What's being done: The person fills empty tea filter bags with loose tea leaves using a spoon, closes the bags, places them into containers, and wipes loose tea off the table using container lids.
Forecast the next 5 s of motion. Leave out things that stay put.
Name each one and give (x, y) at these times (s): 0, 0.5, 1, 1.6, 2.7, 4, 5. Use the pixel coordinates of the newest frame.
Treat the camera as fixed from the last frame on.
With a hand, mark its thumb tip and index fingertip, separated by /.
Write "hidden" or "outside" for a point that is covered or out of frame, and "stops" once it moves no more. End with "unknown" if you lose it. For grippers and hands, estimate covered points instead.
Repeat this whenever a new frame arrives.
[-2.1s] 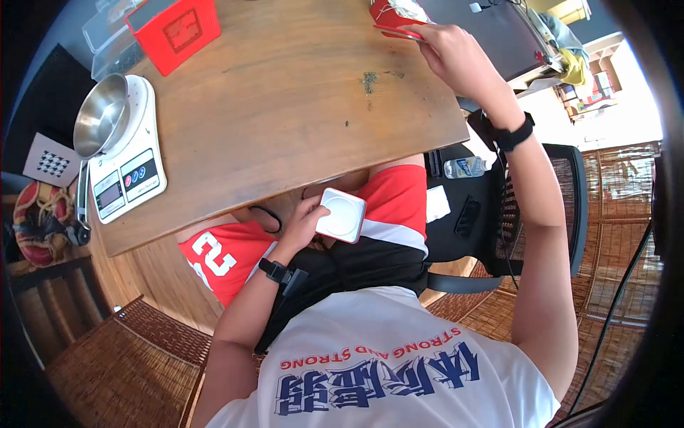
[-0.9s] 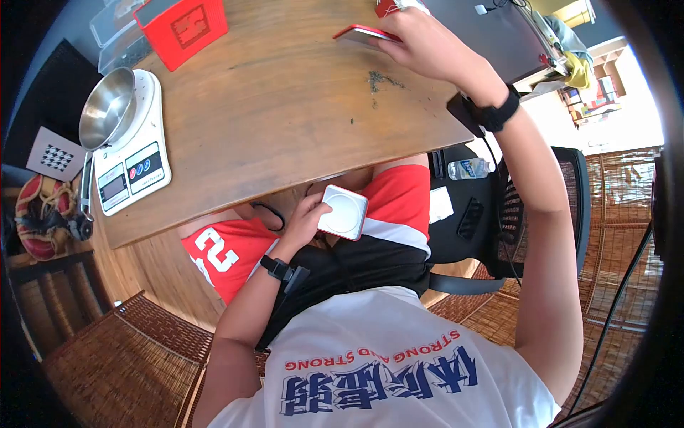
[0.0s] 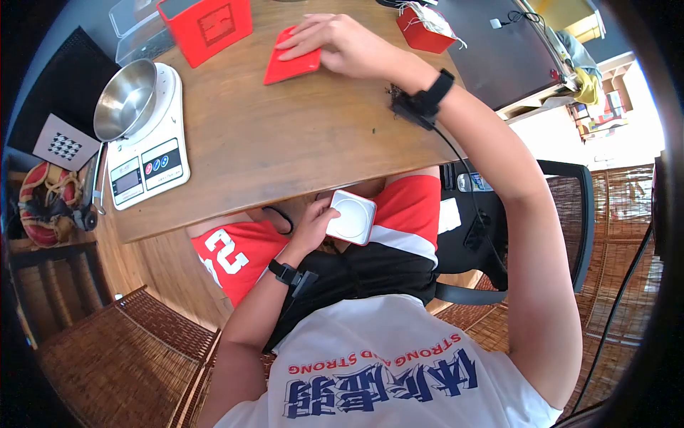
rectangular red tin lid: (293, 58) (417, 102) (474, 82) (457, 104) (396, 101) (358, 91) (371, 161)
square red tin lid: (351, 217) (355, 219) (353, 218) (347, 209) (354, 202) (365, 202) (347, 207)
left hand: (338, 210)/(346, 206) (343, 213)/(350, 207) (342, 211)/(349, 206) (335, 205)/(340, 201) (337, 195)/(342, 193) (350, 203)/(356, 196) (330, 209)/(335, 197)
right hand: (323, 50)/(285, 53) (445, 116)/(411, 98) (486, 86)/(485, 83) (455, 101)/(469, 112) (401, 114)/(410, 109) (378, 105)/(387, 94) (401, 182)/(376, 148)

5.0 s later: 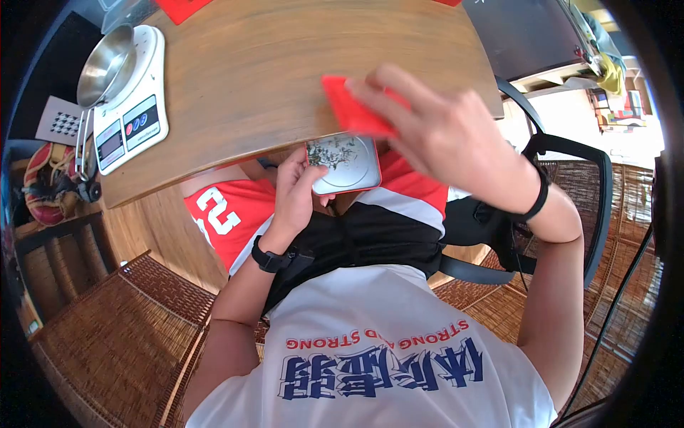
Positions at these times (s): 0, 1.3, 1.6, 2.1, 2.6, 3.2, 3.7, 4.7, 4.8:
rectangular red tin lid: (363, 106) (347, 21) (347, 12) (347, 12) (347, 12) (345, 12) (337, 19) (325, 27) (325, 26)
square red tin lid: (343, 164) outside outside outside outside outside outside outside outside
left hand: (323, 165)/(330, 152) outside outside outside outside (305, 9)/(297, 0) (298, 17)/(282, 12) (270, 11)/(262, 16) (279, 9)/(264, 15)
right hand: (401, 134)/(370, 91) (343, 5)/outside outside outside outside outside outside outside outside

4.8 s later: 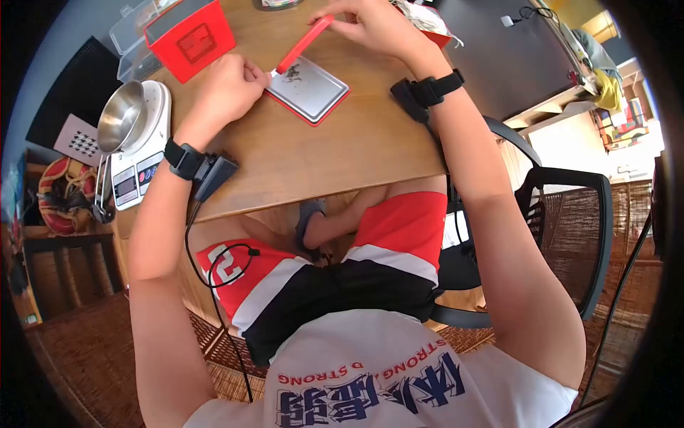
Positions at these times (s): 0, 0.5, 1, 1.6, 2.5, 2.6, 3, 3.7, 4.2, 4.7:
rectangular red tin lid: (307, 90) (304, 86) (300, 83) (294, 74) (290, 43) (286, 39) (277, 37) (267, 32) (248, 21) (242, 16)
square red tin lid: (305, 44) (311, 47) (316, 39) (299, 31) (277, 19) (261, 14) (271, 21) (294, 35) (307, 44) (293, 47)
left hand: (266, 75)/(254, 80) (262, 77)/(248, 77) (261, 78)/(247, 81) (264, 69)/(240, 98) (258, 40)/(268, 54) (253, 37)/(264, 50) (236, 37)/(253, 45) (231, 33)/(242, 38) (221, 25)/(221, 19) (221, 17)/(213, 0)
right hand: (330, 23)/(323, 16) (335, 29)/(320, 22) (343, 27)/(326, 21) (332, 31)/(356, 27) (342, 10)/outside (342, 3)/outside (341, 3)/outside outside (322, 30)/(347, 36) (305, 40)/(327, 48)

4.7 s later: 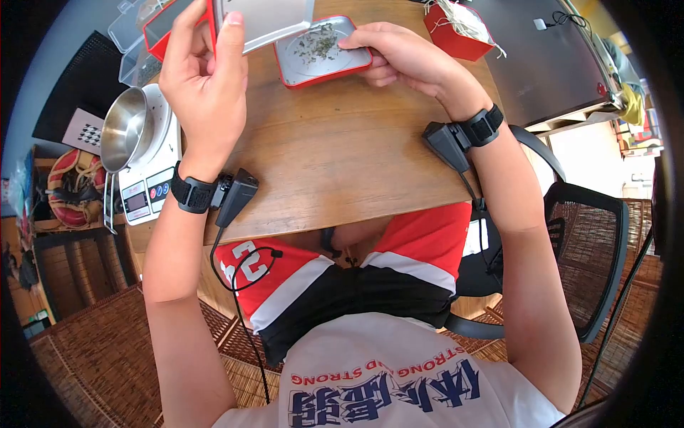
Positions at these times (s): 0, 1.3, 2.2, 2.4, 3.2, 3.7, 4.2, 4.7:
rectangular red tin lid: (262, 17) (318, 56) (302, 40) (274, 20) (273, 11) (261, 13) (298, 52) (306, 61)
square red tin lid: (323, 51) (320, 17) (355, 5) (370, 1) (325, 51) (353, 9) outside outside
left hand: (234, 17)/outside (281, 43)/(287, 49) (263, 36)/(272, 37) (235, 26)/(239, 20) (249, 28)/outside (222, 28)/(219, 10) (267, 52)/(271, 40) (282, 58)/(279, 50)
right hand: (338, 43)/(364, 54) (365, 22)/(367, 15) outside outside (340, 45)/(364, 55) (372, 9)/(393, 21) outside outside

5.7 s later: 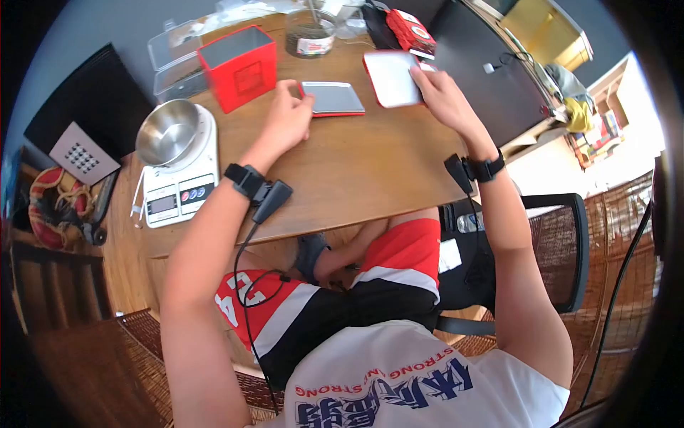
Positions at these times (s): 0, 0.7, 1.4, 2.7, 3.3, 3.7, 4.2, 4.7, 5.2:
rectangular red tin lid: (330, 98) (335, 101) (333, 101) (337, 110) (337, 111) (339, 112) (336, 114) (345, 122) (352, 116)
square red tin lid: (394, 78) (439, 158) stops
left hand: (313, 95)/(296, 85) (317, 107)/(308, 101) (314, 108)/(305, 102) (314, 113)/(299, 101) (315, 115)/(300, 102) (318, 118)/(302, 103) (319, 117)/(300, 96) (324, 125)/(308, 108) (330, 119)/(320, 107)
right hand: (413, 71)/(419, 88) (452, 154)/(459, 160) (449, 151)/(464, 162) outside (304, 163)/(186, 202) (329, 151)/(230, 169) (362, 123)/(374, 93) (373, 123)/(378, 117) (377, 124)/(386, 124)

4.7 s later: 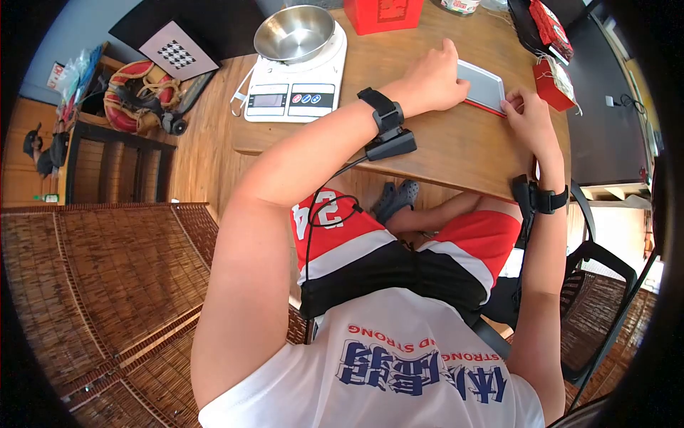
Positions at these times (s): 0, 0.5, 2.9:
left hand: (460, 81)/(447, 59) (468, 77)/(461, 61) unknown

